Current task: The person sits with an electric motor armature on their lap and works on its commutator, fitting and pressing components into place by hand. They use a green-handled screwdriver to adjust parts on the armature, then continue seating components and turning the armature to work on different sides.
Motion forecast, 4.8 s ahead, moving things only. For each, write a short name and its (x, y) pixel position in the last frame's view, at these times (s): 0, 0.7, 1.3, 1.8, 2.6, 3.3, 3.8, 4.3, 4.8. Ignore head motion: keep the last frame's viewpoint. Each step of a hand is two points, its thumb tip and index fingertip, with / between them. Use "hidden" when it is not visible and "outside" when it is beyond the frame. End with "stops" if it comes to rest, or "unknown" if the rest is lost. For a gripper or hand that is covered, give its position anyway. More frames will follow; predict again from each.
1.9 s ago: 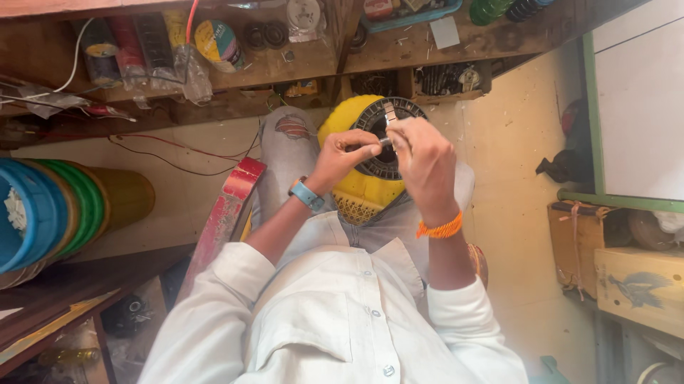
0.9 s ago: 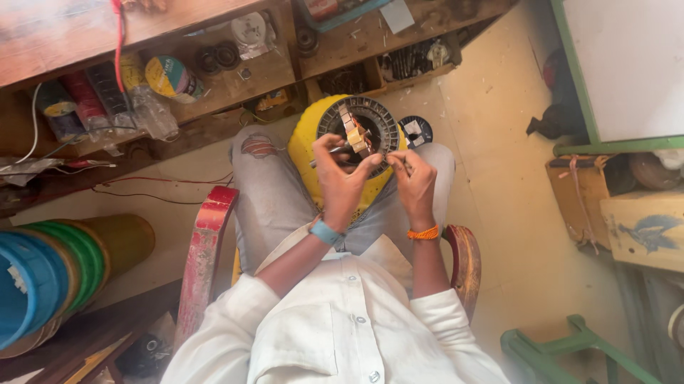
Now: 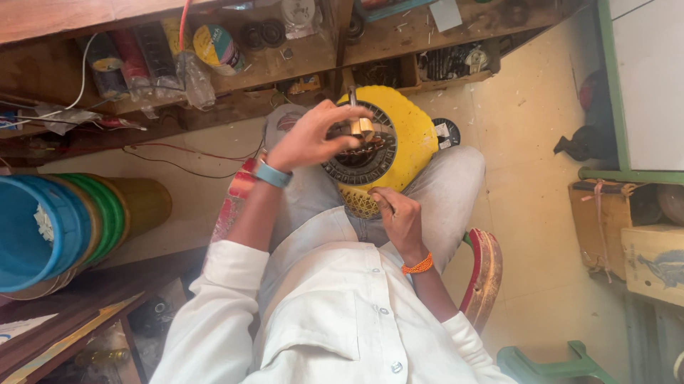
motor armature with metal shaft: (361, 131) (362, 134) (361, 134) (364, 139) (378, 126) (376, 128) (373, 129) (377, 127) (379, 129)
thin copper wire: hidden hidden hidden hidden hidden (394, 114) (405, 126) hidden hidden
left hand: (357, 149)/(363, 110) (366, 146)/(368, 124) (371, 146)/(365, 104) (366, 153)/(355, 104) (379, 150)/(367, 137) (367, 140)/(350, 126) (375, 143)/(360, 74) (380, 142)/(369, 82) (386, 176)/(387, 168)
right hand: (374, 194)/(374, 190) (386, 191)/(384, 187) (379, 193)/(379, 189) (377, 197)/(377, 192) (390, 109)/(391, 107) (389, 106)/(388, 105) (415, 119)/(416, 123) (384, 147)/(386, 147) (397, 186)/(401, 175)

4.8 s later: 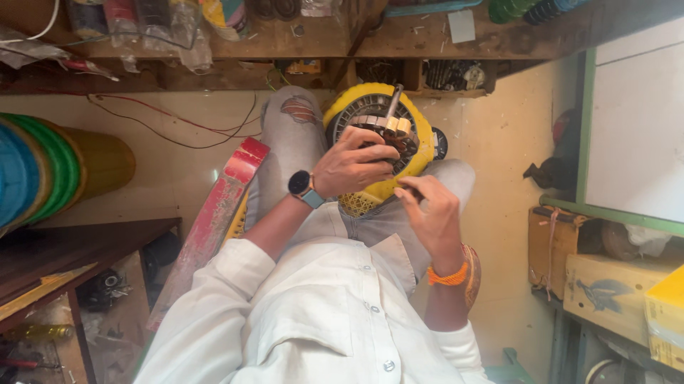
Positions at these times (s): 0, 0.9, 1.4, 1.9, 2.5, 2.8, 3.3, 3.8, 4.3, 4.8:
thin copper wire: hidden (457, 154) (415, 86) (409, 89) (408, 113) (421, 126) (426, 135) (432, 148) hidden hidden
left hand: (387, 178)/(391, 171) (388, 160)/(387, 154) (382, 145)/(383, 145) (381, 148)/(381, 148) (381, 140)/(377, 143) (376, 137)/(361, 121) (381, 142)/(394, 78) (386, 141)/(393, 74) (390, 137)/(400, 109) (381, 151)/(380, 149)
right hand: (399, 190)/(404, 180) (487, 151)/(496, 151) (423, 63)/(428, 68) (412, 67)/(419, 72) (408, 97)/(413, 99) (430, 112)/(435, 118) (471, 115)/(472, 122) (449, 144)/(450, 150) (357, 195)/(364, 196) (398, 132)/(405, 134)

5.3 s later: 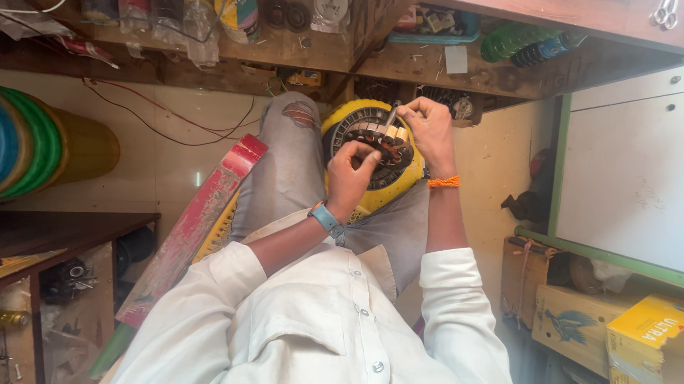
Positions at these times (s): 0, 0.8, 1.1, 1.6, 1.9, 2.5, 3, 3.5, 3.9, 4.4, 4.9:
left hand: (378, 152)/(375, 153) (381, 158)/(396, 91) (385, 157)/(397, 99) (378, 161)/(392, 144) (384, 174)/(379, 165) (380, 151)/(371, 153) (377, 156)/(398, 94) (381, 158)/(400, 100) (371, 185)/(378, 182) (378, 155)/(372, 155) (380, 154)/(370, 151)
right hand: (398, 107)/(403, 115) (439, 141)/(436, 149) (411, 145)/(411, 153) (372, 188)/(379, 183) (398, 167)/(402, 163) (393, 124)/(393, 125) (423, 146)/(422, 152) (395, 167)/(397, 164) (371, 199)/(376, 198) (394, 128)/(399, 126) (405, 131)/(408, 132)

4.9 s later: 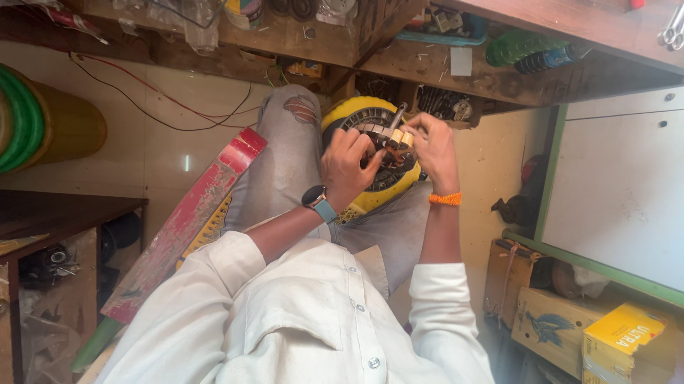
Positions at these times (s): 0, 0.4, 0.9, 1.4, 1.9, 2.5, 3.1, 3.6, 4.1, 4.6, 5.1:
left hand: (381, 154)/(371, 150) (384, 159)/(409, 97) (386, 159)/(408, 90) (389, 161)/(410, 85) (385, 158)/(405, 136) (386, 153)/(381, 153) (385, 150)/(374, 152) (381, 155)/(413, 108) (382, 162)/(417, 106) (381, 155)/(417, 102) (378, 178)/(391, 171)
right hand: (406, 131)/(409, 132) (422, 153)/(421, 158) (422, 144)/(419, 148) (424, 151)/(419, 152) (372, 189)/(374, 185) (407, 127)/(412, 126) (396, 135)/(396, 138) (421, 155)/(417, 154) (415, 153)/(418, 151) (379, 176)/(381, 175) (374, 200)/(376, 191)

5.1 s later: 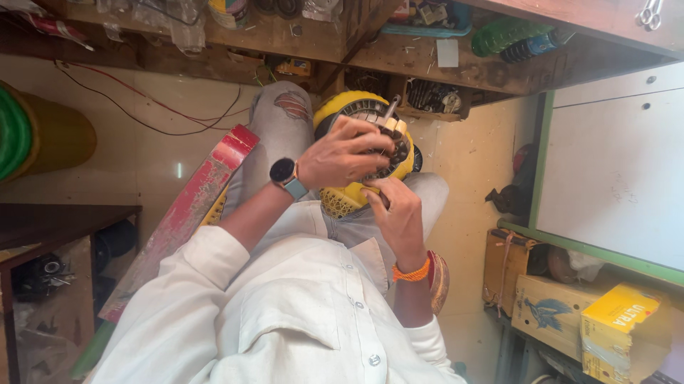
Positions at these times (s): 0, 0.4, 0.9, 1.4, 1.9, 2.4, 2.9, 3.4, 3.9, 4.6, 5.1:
thin copper wire: hidden hidden hidden (398, 144) (422, 147) hidden hidden hidden hidden (401, 141) (416, 141)
left hand: (370, 170)/(382, 162) (376, 144)/(376, 146) (376, 148)/(373, 148) (379, 155)/(380, 121) (380, 153)/(402, 84) (384, 150)/(405, 86) (377, 149)/(399, 127) (379, 140)/(379, 141) (377, 142)/(372, 145) (380, 145)/(370, 105) (380, 148)/(398, 72)
right hand: (367, 193)/(369, 184) (400, 115)/(401, 114) (392, 129)/(388, 132) (401, 141)/(399, 141) (437, 146)/(435, 148) (403, 156)/(403, 156) (363, 185)/(365, 179) (402, 120)/(403, 118) (388, 117)/(384, 119) (399, 138)/(398, 139) (432, 137)/(427, 139)

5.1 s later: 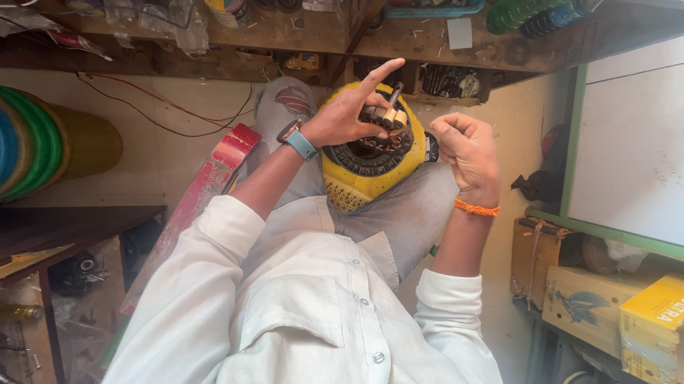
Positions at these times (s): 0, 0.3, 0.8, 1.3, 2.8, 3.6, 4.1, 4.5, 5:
left hand: (385, 139)/(398, 58) (388, 142)/(400, 61) (381, 153)/(395, 133) (380, 133)/(375, 137) (386, 144)/(405, 80) (376, 160)/(390, 148) (380, 128)/(379, 131) (381, 135)/(374, 135) (384, 144)/(388, 96)
right hand: (439, 125)/(434, 126) (410, 140)/(407, 139) (387, 174)/(389, 167) (402, 103)/(405, 101) (420, 131)/(419, 130) (368, 190)/(370, 184) (405, 103)/(406, 102) (386, 110)/(387, 111) (422, 133)/(422, 135)

